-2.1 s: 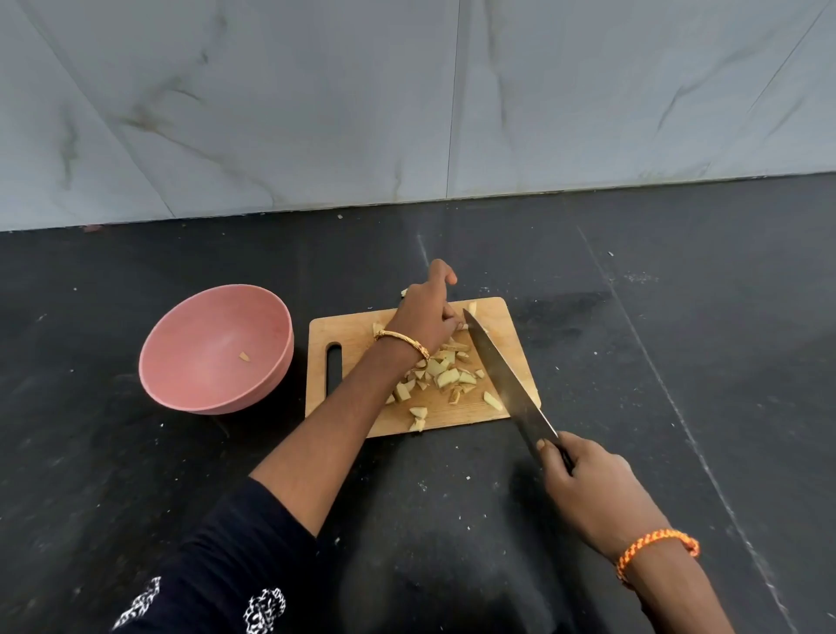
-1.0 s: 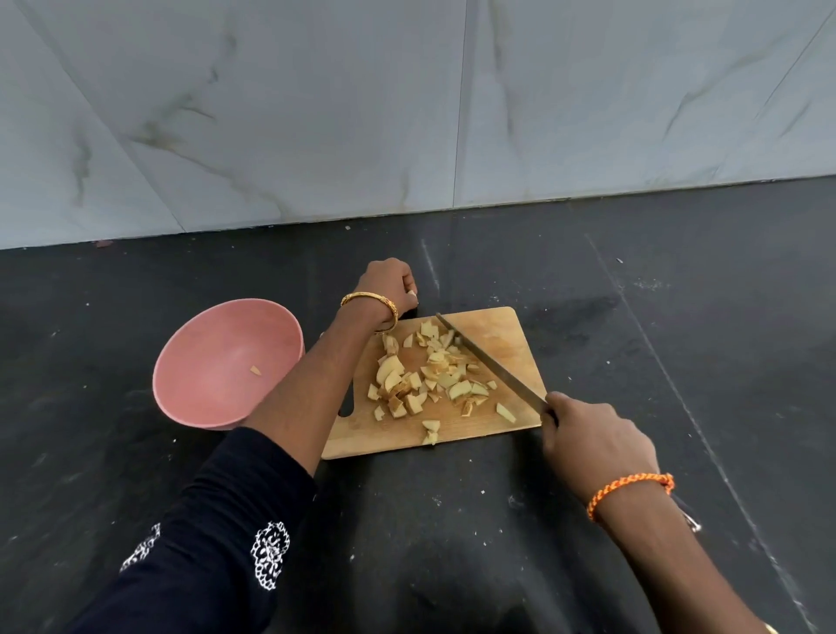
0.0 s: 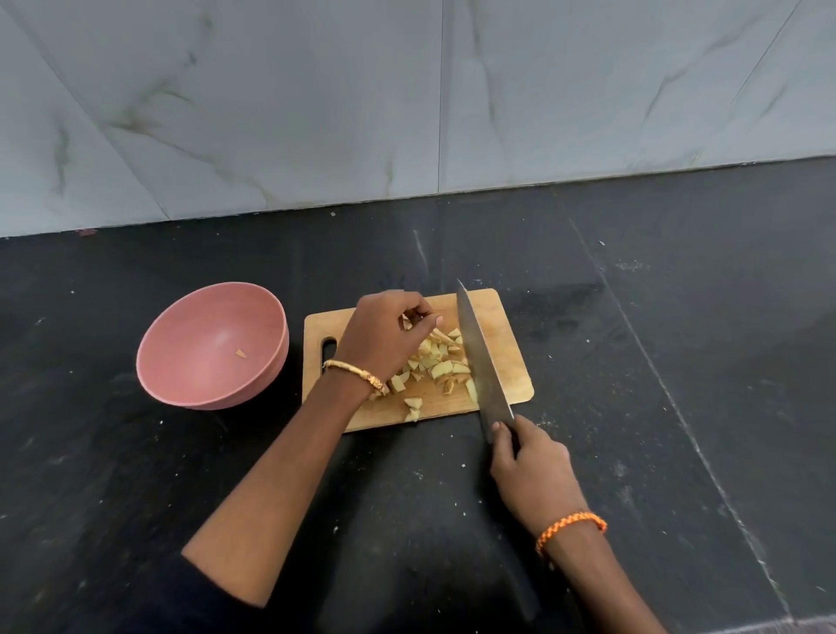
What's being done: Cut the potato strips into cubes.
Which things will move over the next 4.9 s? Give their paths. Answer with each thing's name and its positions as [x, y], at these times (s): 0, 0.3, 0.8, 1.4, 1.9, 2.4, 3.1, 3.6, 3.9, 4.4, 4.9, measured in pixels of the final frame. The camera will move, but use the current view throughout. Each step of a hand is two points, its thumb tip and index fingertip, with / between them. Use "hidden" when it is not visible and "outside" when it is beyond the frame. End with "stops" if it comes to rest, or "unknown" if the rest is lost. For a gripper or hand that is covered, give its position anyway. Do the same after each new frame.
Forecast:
large knife with black handle: [489, 383] [470, 363] [504, 380] [505, 386] [521, 388] [490, 375] [462, 390] [481, 392] [513, 383] [528, 356] [522, 363]
chopped potato pieces: [431, 359] [413, 369] [413, 375] [435, 367] [444, 366] [426, 361] [402, 366] stops
left hand: [440, 316]/[434, 319] [435, 413]/[404, 360] [426, 375]/[398, 336] [447, 368]/[445, 355] [441, 368]/[435, 365] [433, 349]/[430, 326] [406, 317]/[397, 314] [426, 279]/[407, 260] [378, 288]/[382, 283] [352, 334]/[361, 322] [372, 347]/[376, 337]
right hand: [497, 419]/[493, 446] [490, 395]/[499, 409] [516, 420]/[519, 444] [521, 434]/[519, 454] [530, 431]/[524, 456] [508, 412]/[505, 435] [488, 425]/[484, 435] [501, 431]/[495, 460] [532, 428]/[546, 434] [535, 404]/[553, 400] [531, 408]/[547, 405]

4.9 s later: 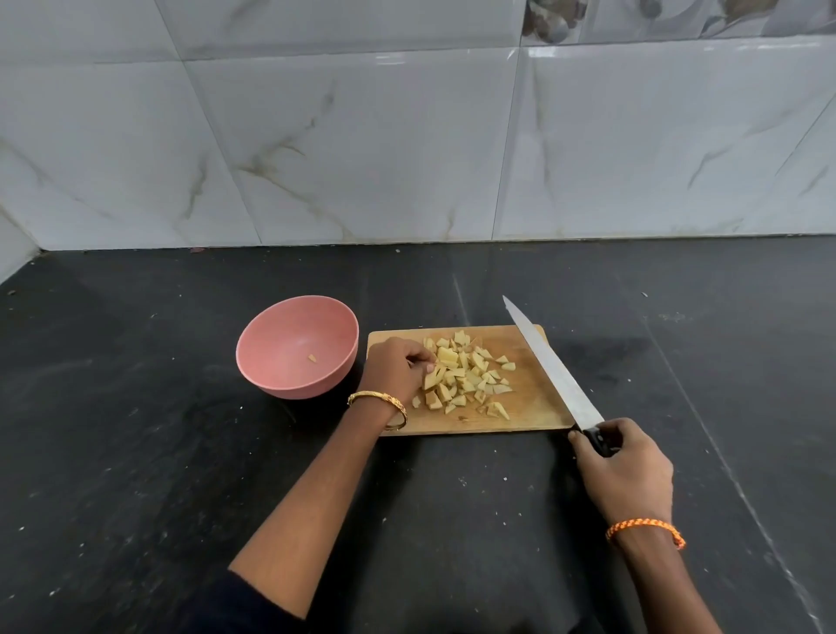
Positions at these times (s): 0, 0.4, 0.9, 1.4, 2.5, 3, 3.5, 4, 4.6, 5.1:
large knife with black handle: [566, 388] [514, 380] [507, 378] [515, 379] [563, 367] [609, 368] [570, 345] [548, 350] [615, 377] [563, 381]
chopped potato pieces: [461, 374] [461, 374] [461, 374] [461, 371] [485, 372] [483, 360] [462, 359] [460, 355] [489, 370] [489, 370]
left hand: [429, 362]/[433, 354] [420, 355]/[420, 342] [429, 353]/[434, 344] [437, 359]/[424, 339] [509, 348]/[502, 320] [531, 381]/[524, 350] [518, 367]/[516, 357] [507, 357]/[509, 351] [483, 340]/[494, 330] [497, 352]/[499, 331]
right hand: [573, 431]/[589, 431] [531, 424]/[539, 434] [525, 431]/[534, 437] [524, 434]/[533, 440] [551, 426]/[551, 442] [587, 436]/[574, 455] [562, 420]/[558, 442] [544, 423]/[546, 429] [596, 430]/[614, 452] [561, 435]/[582, 424]

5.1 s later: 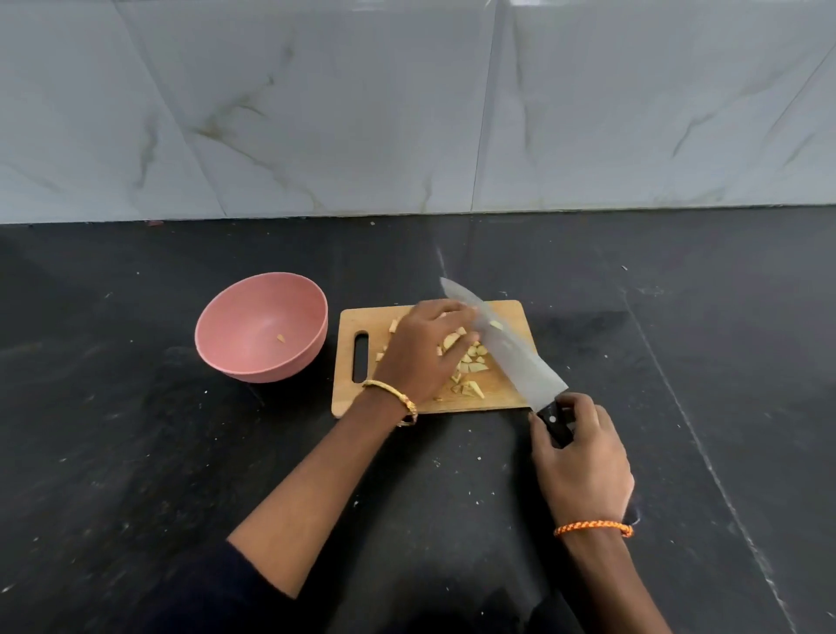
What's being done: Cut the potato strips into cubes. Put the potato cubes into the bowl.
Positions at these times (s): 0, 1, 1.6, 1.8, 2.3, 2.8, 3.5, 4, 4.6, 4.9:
large knife with black handle: [526, 371] [568, 369] [520, 297] stops
chopped potato pieces: [457, 356] [457, 356] [430, 344] [432, 343] [428, 342] [431, 346] [444, 333] [444, 320] [412, 267] [278, 267]
left hand: [471, 331]/[474, 309] [397, 403]/[370, 347] [417, 396]/[395, 336] [424, 390]/[397, 328] [410, 315]/[409, 297] [410, 401]/[388, 309] [443, 365]/[441, 320] [437, 341]/[434, 311] [408, 298]/[409, 275] [276, 304]/[282, 283]
right hand: [535, 414]/[556, 402] [580, 388]/[588, 370] [495, 324]/[478, 313] [460, 312]/[452, 308] [458, 308]/[453, 307] [472, 409]/[503, 341] [445, 366]/[439, 317] [449, 349]/[442, 318] [423, 299]/[414, 269] [291, 298]/[282, 270]

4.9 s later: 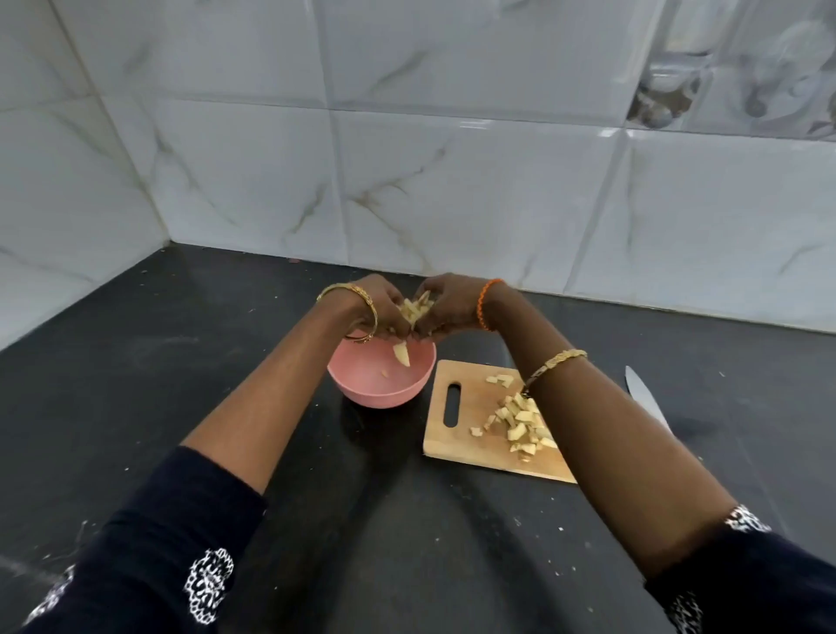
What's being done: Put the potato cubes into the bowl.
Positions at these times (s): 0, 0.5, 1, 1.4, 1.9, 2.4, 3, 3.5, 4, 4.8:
chopped potato pieces: [414, 311] [381, 376] [381, 376] [381, 376] [381, 376] [381, 376] [524, 432] [526, 421] [522, 412] [528, 408]
left hand: [403, 341]/[408, 325] [370, 344]/[373, 333] [411, 327]/[408, 327] [376, 351]/[373, 341] [376, 331]/[367, 329] [492, 430]/[477, 377] [490, 453]/[477, 386] [484, 440]/[494, 373] [509, 450]/[513, 394] [530, 435]/[516, 401]
right hand: [417, 338]/[411, 314] [390, 324]/[392, 316] [417, 342]/[413, 340] [385, 339]/[382, 336] [390, 320]/[397, 311] [555, 373]/[539, 372] [489, 405]/[490, 404] [544, 463]/[562, 412] [520, 439]/[534, 394] [529, 434]/[528, 390]

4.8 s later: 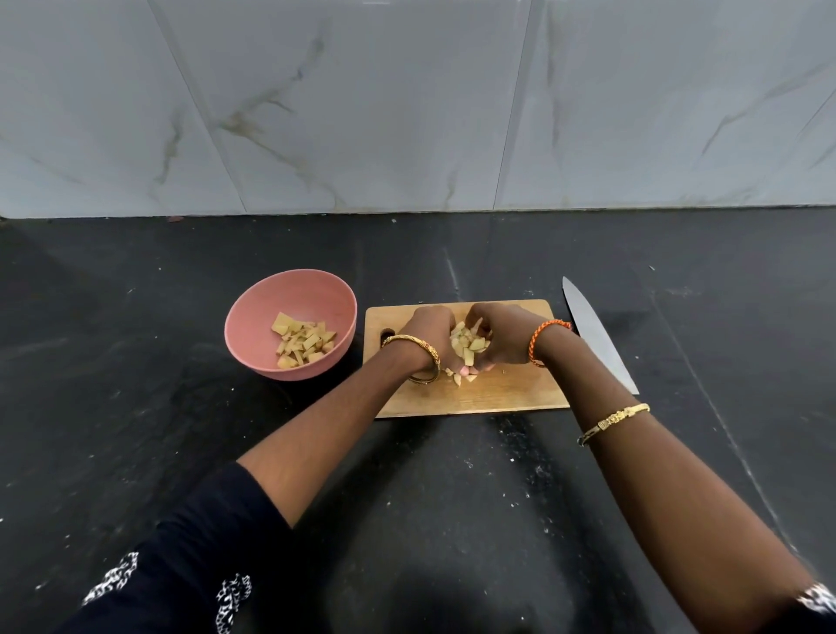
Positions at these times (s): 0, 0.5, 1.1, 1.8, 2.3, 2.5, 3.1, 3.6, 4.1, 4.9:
chopped potato pieces: [468, 344] [473, 328] [443, 278] [462, 354] [462, 354] [462, 354] [460, 334] [460, 343] [415, 266] [297, 338]
left hand: [473, 373]/[455, 338] [468, 351]/[462, 326] [438, 304]/[436, 280] [280, 303]/[281, 290] [365, 306]/[365, 278] [445, 380]/[438, 323] [455, 355]/[458, 319] [451, 345]/[453, 325] [412, 279]/[415, 266] [299, 281]/[296, 273]
right hand: [472, 372]/[467, 324] [475, 357]/[470, 330] [443, 305]/[438, 294] [300, 284]/[289, 273] [454, 312]/[449, 312] [466, 396]/[502, 365] [449, 360]/[465, 319] [452, 358]/[456, 337] [413, 290]/[413, 273] [314, 286]/[303, 283]

